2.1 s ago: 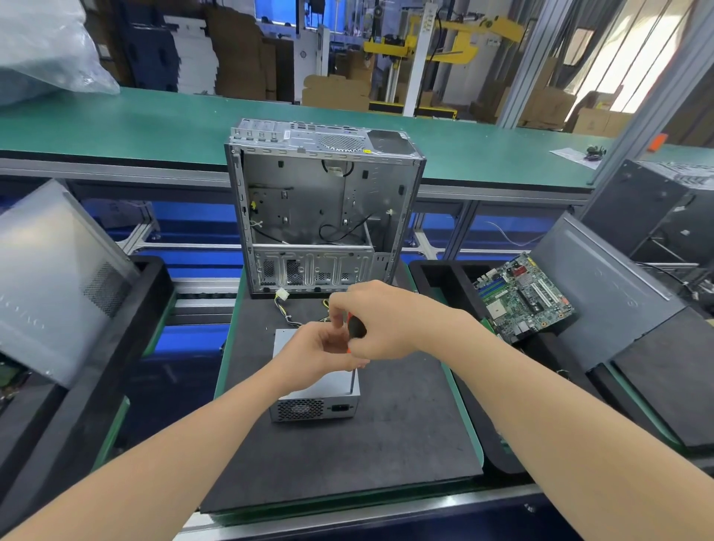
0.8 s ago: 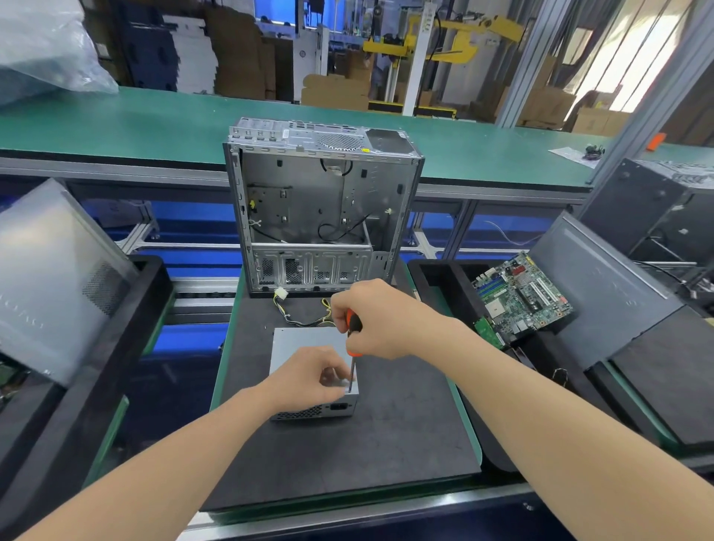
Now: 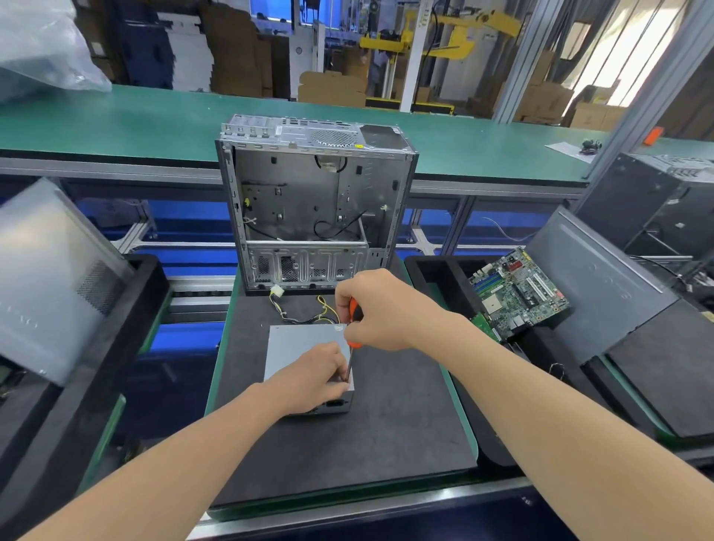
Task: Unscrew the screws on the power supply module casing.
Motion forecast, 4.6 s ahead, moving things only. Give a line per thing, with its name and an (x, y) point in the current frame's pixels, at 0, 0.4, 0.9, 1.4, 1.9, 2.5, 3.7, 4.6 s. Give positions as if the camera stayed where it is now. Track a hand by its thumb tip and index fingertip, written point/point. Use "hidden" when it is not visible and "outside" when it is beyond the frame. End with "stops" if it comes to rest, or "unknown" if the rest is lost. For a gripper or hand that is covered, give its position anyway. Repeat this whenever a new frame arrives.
left hand: (347, 383)/(342, 382) (346, 383)/(345, 381) (337, 387)/(344, 384) (336, 387)/(343, 385) (341, 383)/(354, 378) (352, 366)/(356, 357) (360, 357)/(358, 346) (365, 353)/(356, 346)
right hand: (356, 327)/(349, 320) (354, 325)/(349, 318) (353, 329)/(348, 323) (352, 332)/(345, 325) (345, 338)/(332, 331) (345, 330)/(345, 321) (353, 336)/(338, 333) (331, 310)/(359, 310)

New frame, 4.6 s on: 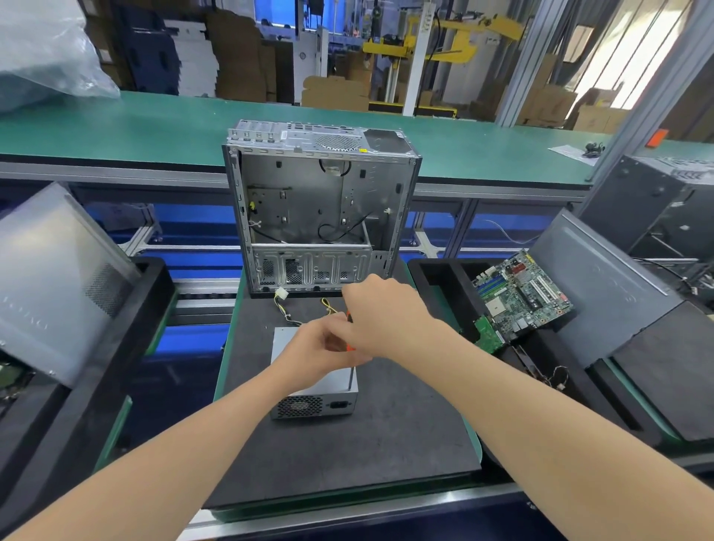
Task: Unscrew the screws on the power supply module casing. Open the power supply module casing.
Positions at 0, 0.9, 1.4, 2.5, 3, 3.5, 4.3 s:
orange and black screwdriver: (350, 346) (362, 338) (314, 302) (303, 290) (308, 288) (331, 293) (408, 349)
left hand: (369, 355)/(360, 348) (350, 383)/(345, 384) (301, 342)/(302, 344) (268, 334)/(266, 333) (265, 336)/(264, 331) (274, 320)/(281, 316) (319, 363)/(314, 338)
right hand: (335, 312)/(363, 312) (356, 323)/(354, 318) (327, 302)/(327, 292) (328, 315)/(320, 302) (335, 314)/(325, 301) (347, 312)/(343, 295) (404, 362)/(403, 354)

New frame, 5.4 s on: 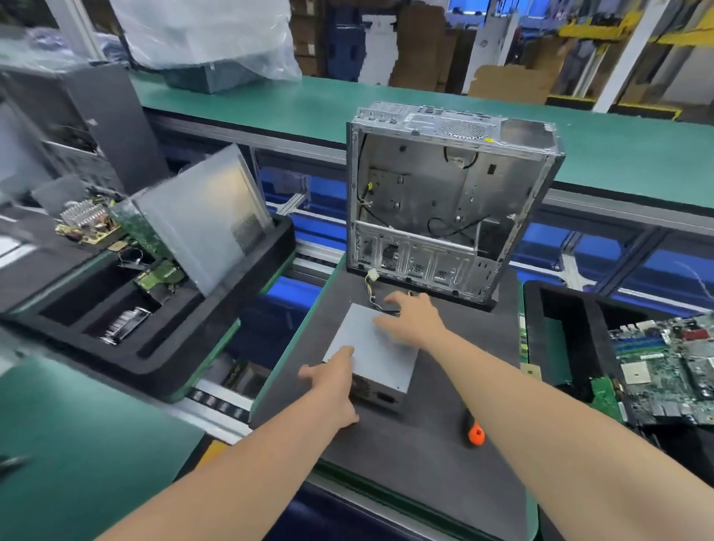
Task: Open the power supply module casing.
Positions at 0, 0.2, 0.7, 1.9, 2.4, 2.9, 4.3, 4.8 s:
gray metal power supply module: (373, 355) (378, 354) (400, 357) (399, 359) (397, 359) (398, 358) (389, 339) (383, 362)
left hand: (350, 346)/(305, 373) (354, 340)/(335, 360) (360, 334)/(361, 336) (376, 320)/(365, 312) (375, 325)/(365, 311) (354, 345)/(371, 353) (380, 309)/(364, 313) (377, 332)/(359, 329)
right hand: (379, 320)/(386, 300) (372, 313)/(384, 307) (399, 305)/(425, 325) (438, 329)/(426, 345) (434, 336)/(428, 334) (429, 318)/(430, 338) (426, 340)/(394, 363) (382, 384)/(364, 394)

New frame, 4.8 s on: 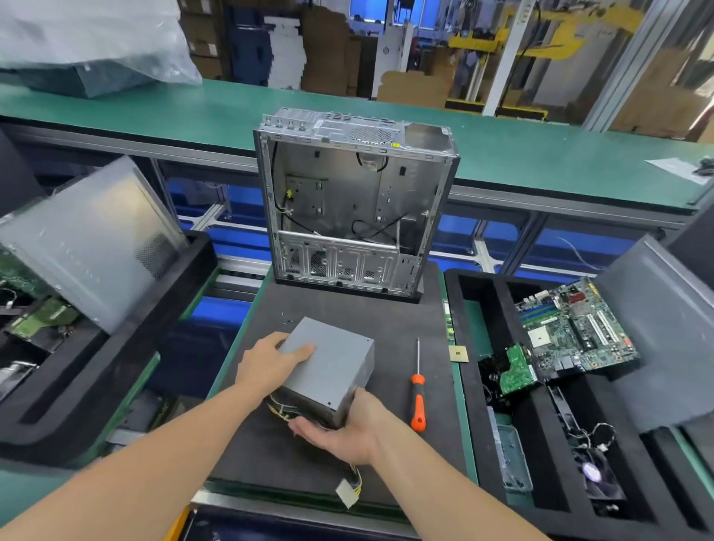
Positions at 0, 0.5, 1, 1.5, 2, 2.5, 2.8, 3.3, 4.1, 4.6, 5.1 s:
gray metal power supply module: (322, 369) (318, 367) (317, 370) (323, 375) (329, 384) (351, 352) (350, 364) (353, 362) (354, 361) (350, 362) (359, 367)
left hand: (312, 341)/(294, 341) (278, 363)/(290, 388) (283, 361)/(271, 390) (288, 362)/(286, 374) (289, 326)/(288, 348) (320, 310)/(314, 330) (312, 334)/(311, 329) (321, 327)/(316, 330) (311, 324)/(319, 340) (311, 329)/(319, 329) (308, 315)/(327, 320)
right hand: (322, 392)/(306, 406) (344, 373)/(331, 395) (363, 373)/(360, 374) (354, 351)/(366, 362) (347, 345)/(345, 365) (392, 315)/(394, 341) (383, 333)/(389, 347) (388, 329)/(378, 332) (388, 327)/(373, 339) (376, 331)/(384, 327) (293, 375)/(314, 315)

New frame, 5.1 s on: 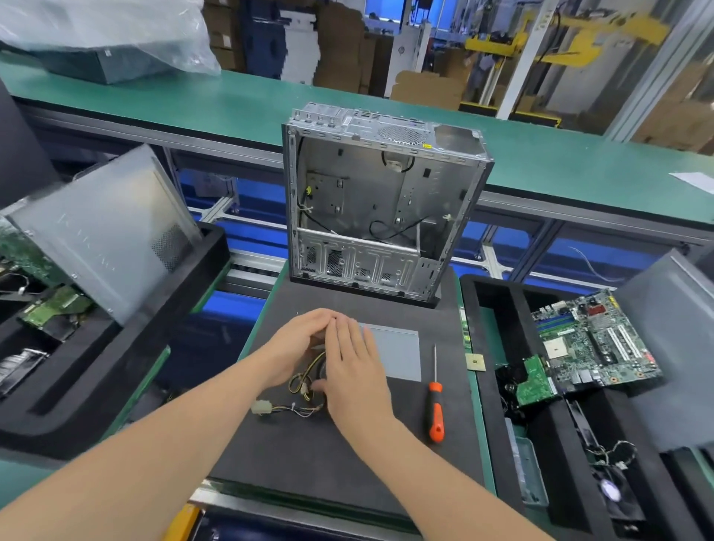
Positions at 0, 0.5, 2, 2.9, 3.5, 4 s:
gray metal power supply module: (380, 374) (373, 367) (362, 370) (364, 371) (365, 367) (377, 373)
left hand: (329, 318)/(348, 324) (339, 326)/(345, 328) (327, 382)/(350, 327) (332, 391)/(339, 320) (332, 376)/(336, 320) (330, 388)/(325, 388)
right hand: (312, 379)/(336, 318) (325, 343)/(341, 330) (311, 378)/(368, 322) (324, 389)/(366, 331) (327, 371)/(383, 321) (419, 350)/(431, 384)

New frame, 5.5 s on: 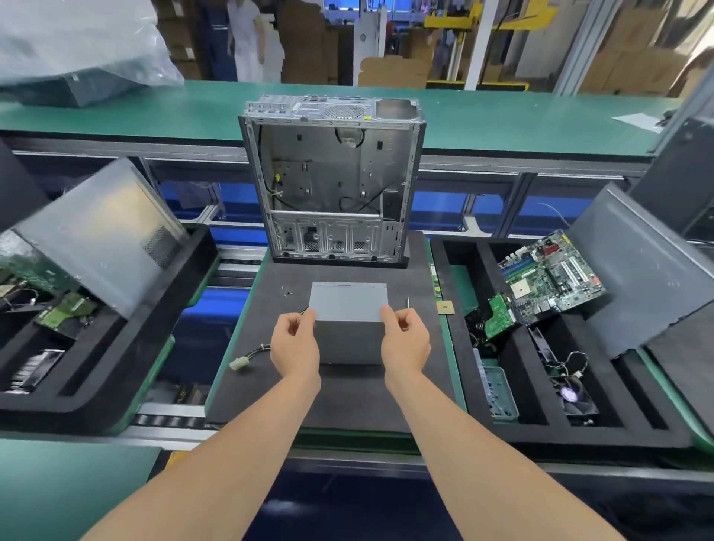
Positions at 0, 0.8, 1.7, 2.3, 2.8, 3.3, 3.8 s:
gray metal power supply module: (349, 322) (344, 324) (334, 347) (355, 335) (344, 337) stops
left hand: (308, 312)/(308, 326) (298, 332)/(306, 331) (305, 321)/(296, 322) (324, 310)/(311, 295) (323, 319)/(310, 305) (319, 384)/(307, 296) (319, 385)/(313, 297)
right hand: (389, 309)/(390, 329) (329, 338)/(336, 283) (350, 319)/(351, 330) (371, 320)/(374, 326) (356, 319)/(366, 326) (337, 368)/(319, 296) (341, 367)/(319, 299)

